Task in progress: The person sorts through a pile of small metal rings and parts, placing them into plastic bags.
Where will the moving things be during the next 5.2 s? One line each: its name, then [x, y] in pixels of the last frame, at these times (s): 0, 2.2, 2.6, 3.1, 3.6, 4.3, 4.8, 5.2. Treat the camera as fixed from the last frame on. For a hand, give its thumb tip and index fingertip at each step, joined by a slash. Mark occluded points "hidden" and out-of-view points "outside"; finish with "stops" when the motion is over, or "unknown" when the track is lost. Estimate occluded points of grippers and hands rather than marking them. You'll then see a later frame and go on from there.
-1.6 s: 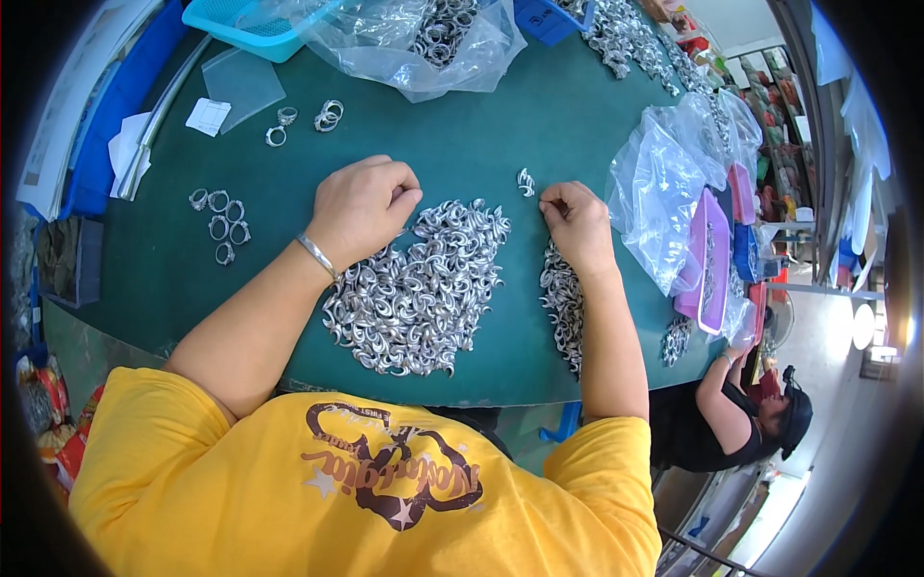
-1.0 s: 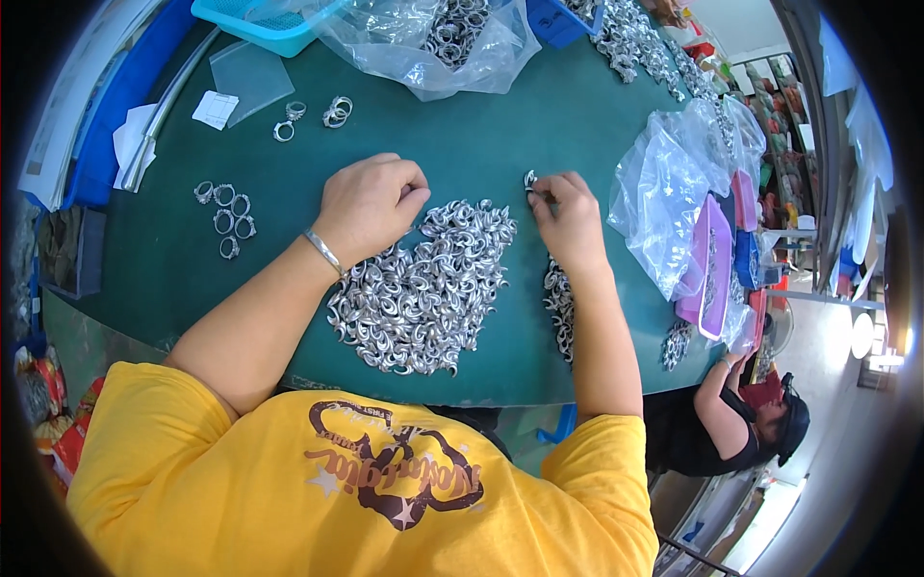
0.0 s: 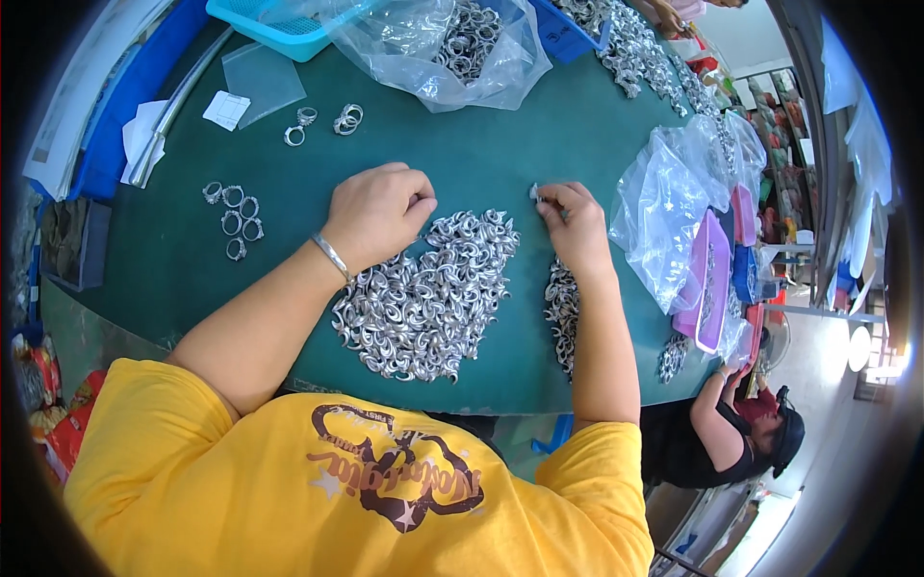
small curved silver metal piece: [534, 193] [548, 218] [514, 227] hidden hidden hidden hidden hidden
right hand: [545, 201]/[547, 192] [571, 213]/[570, 206] [529, 228]/[533, 225] [619, 234]/[620, 222] unknown

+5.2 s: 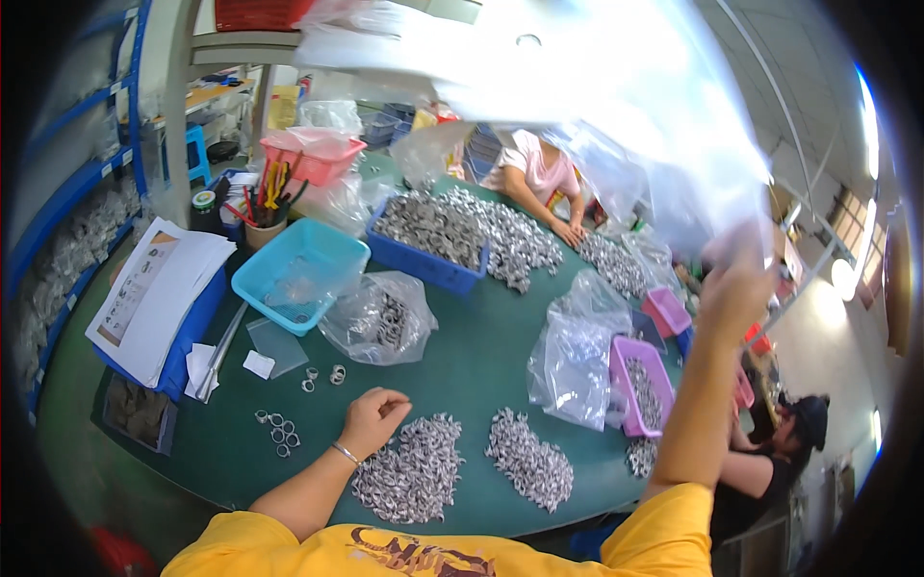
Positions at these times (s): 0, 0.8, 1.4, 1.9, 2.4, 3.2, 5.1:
clear plastic bag: [679, 144] [506, 404] [529, 425] [535, 403] [529, 321] [487, 355] [506, 352]
left hand: [415, 413]/[411, 403] [473, 375]/[471, 369] [506, 421]/[499, 392] [476, 353]/[481, 342] [493, 303]/[488, 295] [494, 366]/[489, 348] [538, 408]/[544, 406]
right hand: [740, 238]/[741, 231] [520, 452]/[512, 439] [539, 420]/[529, 416] [572, 413]/[560, 415] [546, 485]/[577, 440] [566, 443]/[568, 438] [547, 422]/[548, 415]

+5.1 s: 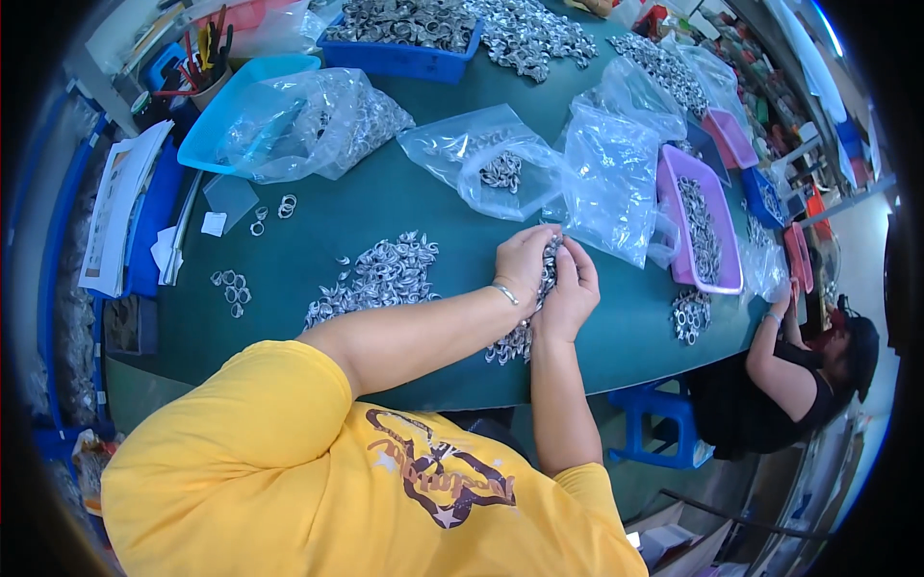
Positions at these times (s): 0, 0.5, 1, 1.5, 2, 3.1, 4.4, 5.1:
smaller heap of curved silver parts: [543, 281] [521, 304] [513, 304] [537, 304] [555, 270] [495, 171] stops
left hand: [549, 229]/[558, 226] [485, 96]/[502, 98] [527, 219]/[529, 213] [540, 280]/[544, 260] [551, 247]/[556, 244] [436, 174]/[440, 162] [335, 229]/[340, 221] [306, 236]/[311, 227]
right hand: [561, 250]/[564, 238] [545, 107]/[530, 105] [532, 247]/[531, 227] [497, 338]/[559, 279] [557, 261]/[561, 245] [471, 334]/[473, 312] [520, 304]/[526, 289] [518, 204]/[530, 198]

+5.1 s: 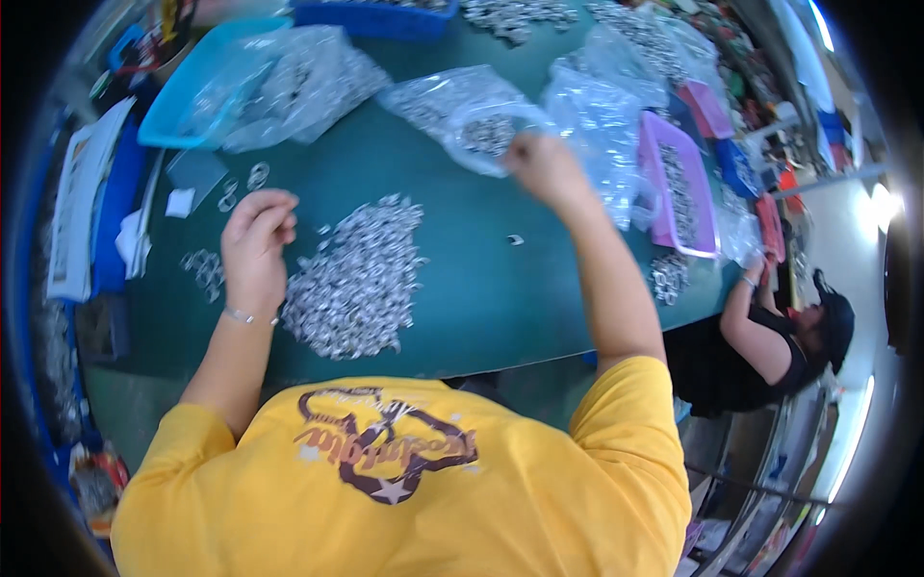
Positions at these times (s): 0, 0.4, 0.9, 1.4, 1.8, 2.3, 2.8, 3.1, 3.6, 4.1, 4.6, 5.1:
clear plastic bag: hidden hidden hidden hidden hidden hidden [527, 220] [481, 206] [423, 247] [476, 158] [459, 173] [471, 248]
left hand: [279, 207]/[284, 197] [386, 270]/[382, 219] [412, 271]/[408, 223] [412, 268]/[406, 222] [421, 270]/[415, 223] [418, 278]/[412, 230] [445, 337]/[448, 204] [391, 241]/[417, 216] [425, 242]/[422, 245] [416, 185]/[412, 183] [382, 144]/[359, 156] [401, 158]/[401, 138]
right hand: [499, 163]/[510, 156] [520, 247]/[517, 246] [598, 33]/[591, 23] unknown

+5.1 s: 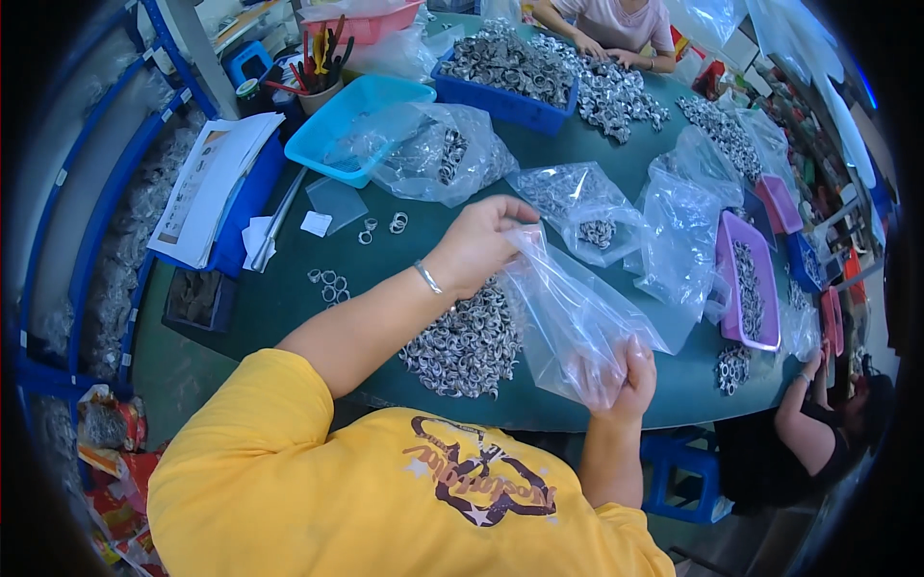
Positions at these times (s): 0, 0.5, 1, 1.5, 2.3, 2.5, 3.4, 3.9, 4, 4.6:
smaller heap of curved silver parts: [593, 231] [593, 231] [573, 166] [645, 267] stops
larger heap of curved silver parts: [465, 342] [465, 342] [465, 342] [465, 342] [477, 328] [483, 315] [475, 303] [498, 275] [516, 263] [481, 333]
clear plastic bag: [580, 211] [582, 209] [586, 152] [676, 256] [676, 265] stops
clear plastic bag: [577, 317] [460, 260] [486, 228] [553, 174] [566, 223] [566, 223] [566, 223] [546, 229] [538, 221] [586, 236]
left hand: [536, 236]/[536, 220] [403, 187]/[411, 169] [437, 215]/[438, 192] [468, 164]/[480, 137] [466, 374]/[449, 296] [489, 361]/[483, 280] [455, 267]/[472, 262] [485, 240]/[504, 237] [505, 229]/[522, 225] [597, 214]/[601, 206]
right hand: [634, 361]/[610, 350] [608, 241]/[617, 246] [628, 137]/[632, 143] [724, 286]/[720, 290] [469, 390]/[498, 309] [468, 363]/[489, 300] [558, 246]/[564, 222] [566, 236]/[578, 226] [557, 234]/[572, 219] [626, 211]/[622, 200]

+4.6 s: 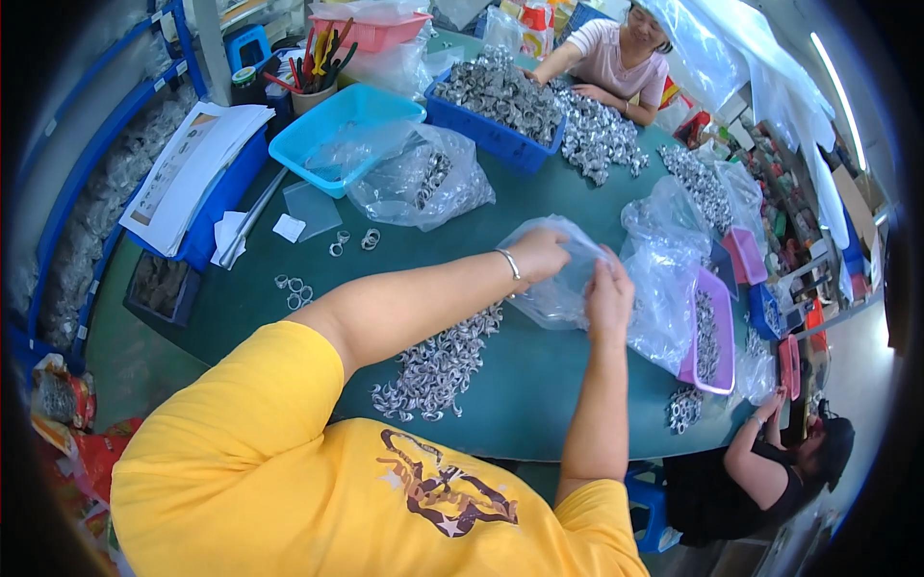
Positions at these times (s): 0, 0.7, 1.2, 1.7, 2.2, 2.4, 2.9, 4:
clear plastic bag: [556, 277] [553, 325] stops
blue tray full of metal rings: [495, 111] [495, 111] [498, 111] [501, 111] [515, 137] [519, 157] [520, 172] [520, 172]
wide silver metal ring: hidden hidden hidden hidden hidden hidden [588, 187] [556, 235]
left hand: [570, 258]/[575, 250] [162, 576]/[179, 538] [221, 439]/[224, 449] [285, 417]/[282, 417] [303, 442]/[295, 445] [288, 426]/[281, 433] [345, 439]/[333, 447] [359, 459]/[359, 463]
right hand: [598, 259]/[596, 247] [568, 193]/[580, 189] [538, 150]/[535, 148] [536, 153]/[534, 151] [529, 195]/[531, 192] [523, 226]/[526, 223] [583, 185]/[585, 189] [561, 248]/[571, 231]

